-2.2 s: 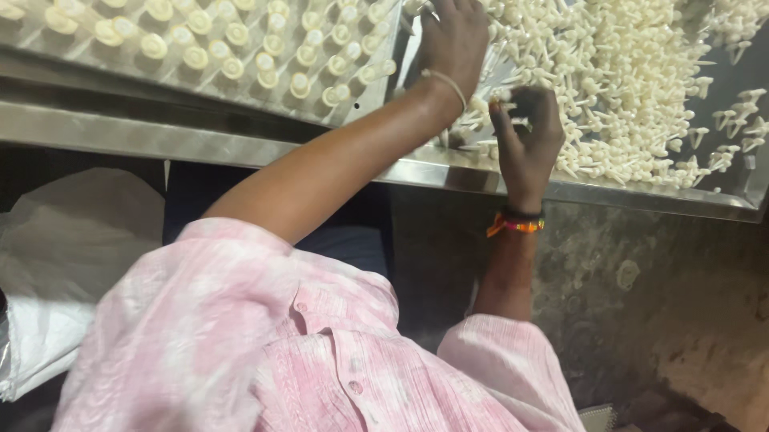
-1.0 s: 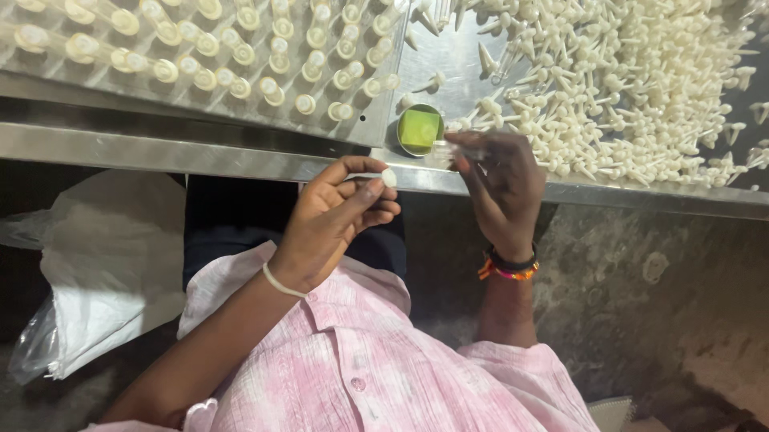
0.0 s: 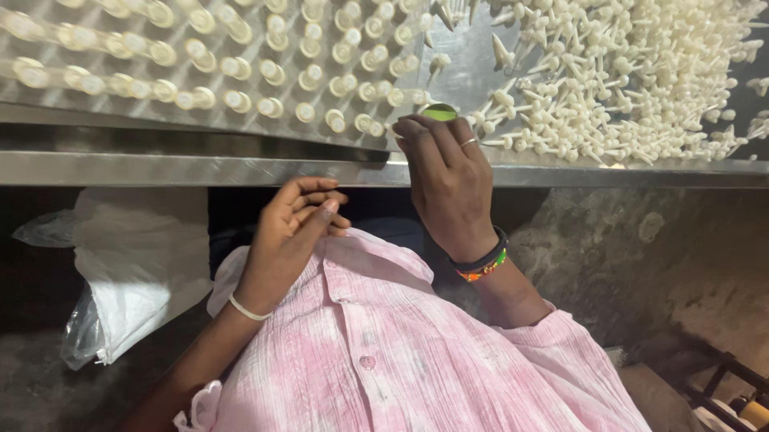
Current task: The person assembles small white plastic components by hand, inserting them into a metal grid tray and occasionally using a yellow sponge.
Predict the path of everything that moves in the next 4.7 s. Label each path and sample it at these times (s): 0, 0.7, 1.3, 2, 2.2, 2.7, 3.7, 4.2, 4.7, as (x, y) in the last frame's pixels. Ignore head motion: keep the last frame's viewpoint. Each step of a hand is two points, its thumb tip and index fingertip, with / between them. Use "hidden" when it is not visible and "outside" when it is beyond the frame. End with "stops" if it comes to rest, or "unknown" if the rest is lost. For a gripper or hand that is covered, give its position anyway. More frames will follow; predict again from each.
perforated metal grid tray: (210, 70) (210, 70) (210, 70) outside outside outside outside outside (638, 15)
small metal cup with yellow sponge: (439, 118) (483, 118) (513, 133) (513, 133) (513, 133) (513, 133) (513, 133) hidden hidden
left hand: (331, 203)/(335, 183) (205, 157)/(198, 143) (118, 146)/(103, 140) (95, 147)/(79, 133) (102, 152)/(79, 136) (96, 149)/(75, 130) (184, 133)/(182, 132) (237, 32)/(241, 4) (320, 2)/outside
right hand: (403, 140)/(399, 116) (452, 136)/(502, 80) (446, 63)/(469, 28) (429, 41)/outside (434, 21)/outside outside outside unknown

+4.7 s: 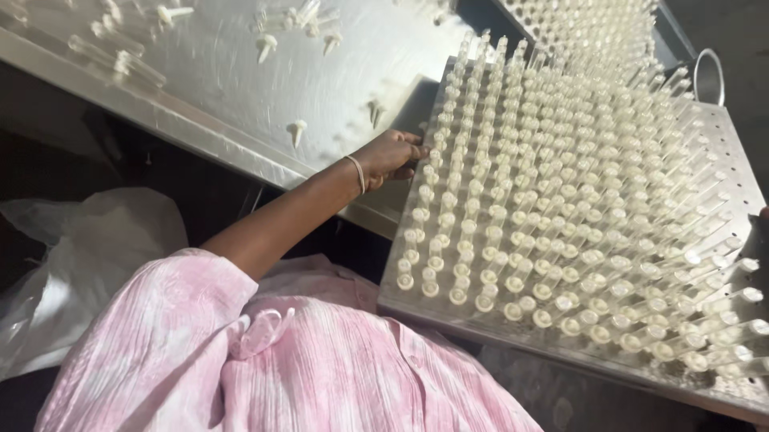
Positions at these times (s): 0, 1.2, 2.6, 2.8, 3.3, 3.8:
perforated metal grid tray: (583, 222) (576, 234) (567, 230) (560, 227) (563, 225) (581, 217)
left hand: (429, 149)/(431, 148) (419, 119)/(429, 105) outside (445, 10)/outside (422, 58)/(429, 48) (409, 160)/(416, 150)
right hand: (699, 144)/(688, 149) (743, 224)/(732, 209) (746, 261)/(744, 223) (745, 257)/(743, 222) (748, 259)/(743, 220) (760, 265)/(755, 220)

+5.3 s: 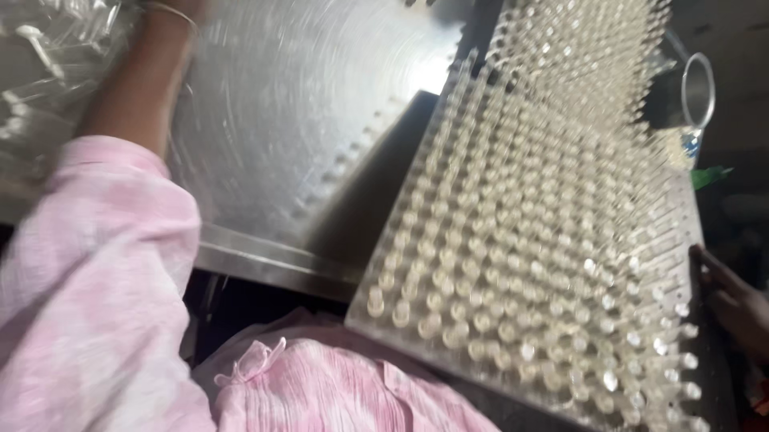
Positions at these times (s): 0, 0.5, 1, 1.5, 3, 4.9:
perforated metal grid tray: (541, 246) (503, 249) (476, 231) (473, 254) (379, 152) (384, 201)
small metal cup with yellow sponge: hidden hidden hidden hidden (524, 288) (496, 289)
right hand: (707, 298)/(694, 254) (658, 290)/(654, 266) (612, 284)/(621, 254) (600, 316)/(607, 287) (397, 214)/(398, 194) (476, 308)/(509, 279)

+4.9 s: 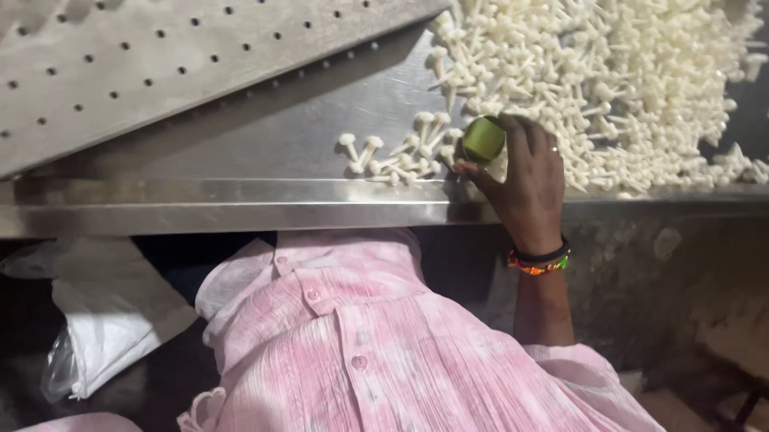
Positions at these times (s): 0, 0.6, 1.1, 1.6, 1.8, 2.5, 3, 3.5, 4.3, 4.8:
small metal cup with yellow sponge: (483, 139) (490, 151) (257, 129) (205, 206) stops
bunch of clear tubes: hidden (206, 36) (207, 110) stops
white plastic applicator pin: hidden hidden hidden hidden hidden hidden (265, 244) (264, 204) (108, 157) hidden
clear small tube: hidden hidden hidden hidden hidden hidden (297, 103) (290, 120) (121, 143) hidden
white plastic applicator pin: hidden hidden hidden hidden hidden hidden hidden (184, 166) (184, 166) (197, 194)
left hand: (155, 31)/(153, 13) (184, 60)/(208, 21) (229, 140)/(177, 90) (414, 212)/(373, 161) (434, 222)/(424, 190) (316, 198)/(338, 183) (245, 217)/(256, 199) (257, 225)/(259, 204) (220, 192)/(166, 178) (234, 156)/(214, 138)
right hand: (463, 168)/(504, 119) (476, 165)/(515, 108) (291, 156)/(252, 54) (330, 89)/(335, 41) (389, 85)/(393, 56) (212, 152)/(192, 137) (306, 107)/(295, 90) (296, 134)/(282, 120) (160, 150)/(125, 148) (70, 153)/(69, 139)

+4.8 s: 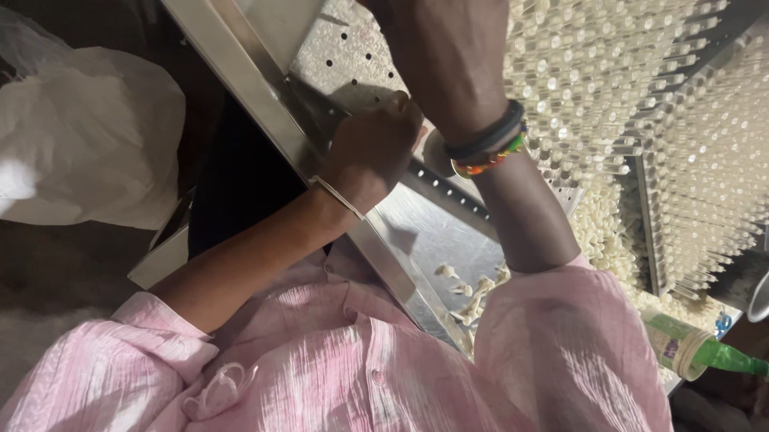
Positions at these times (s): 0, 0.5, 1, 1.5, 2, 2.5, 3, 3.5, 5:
white plastic applicator pin: (416, 121) (400, 142) (401, 162) (393, 173) (386, 165) (412, 167) (413, 168) (422, 172) hidden
clear small tube: hidden hidden hidden hidden hidden (465, 85) (507, 149) (439, 173) hidden
left hand: (414, 123)/(418, 101) (411, 160)/(410, 158) (386, 162)/(392, 161) (382, 171)/(391, 165) (368, 170)/(384, 160) (391, 173)/(403, 167) (393, 175)/(404, 161) (402, 183)/(414, 167) (387, 169)/(394, 161)

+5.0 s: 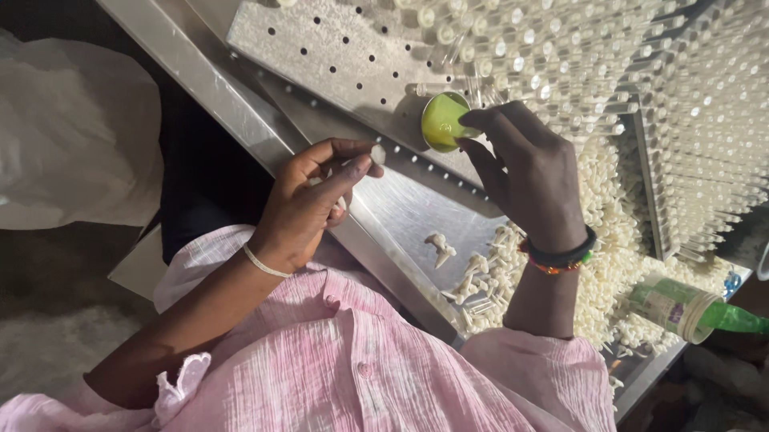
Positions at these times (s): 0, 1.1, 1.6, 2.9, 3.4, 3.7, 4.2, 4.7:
white plastic applicator pin: (377, 155) (266, 24) (278, 32) stops
clear small tube: (466, 130) (286, 26) (278, 23) stops
white plastic applicator pin: hidden (344, 157) (345, 162) (393, 164) (376, 17) hidden hidden hidden
clear small tube: hidden hidden hidden (414, 167) (394, 23) hidden hidden hidden
white plastic applicator pin: hidden hidden hidden hidden (348, 157) (340, 154) (347, 179) (364, 168)
left hand: (363, 164)/(370, 155) (350, 175)/(356, 156) (349, 160)/(375, 174) (372, 173)/(382, 163) (355, 163)/(360, 139) (348, 165)/(357, 146) (346, 154)/(373, 156) (365, 165)/(382, 172)
right hand: (464, 140)/(471, 122) (296, 50)/(295, 16) (409, 64)/(433, 40) (433, 173)/(431, 161) (393, 37)/(391, 20) unknown

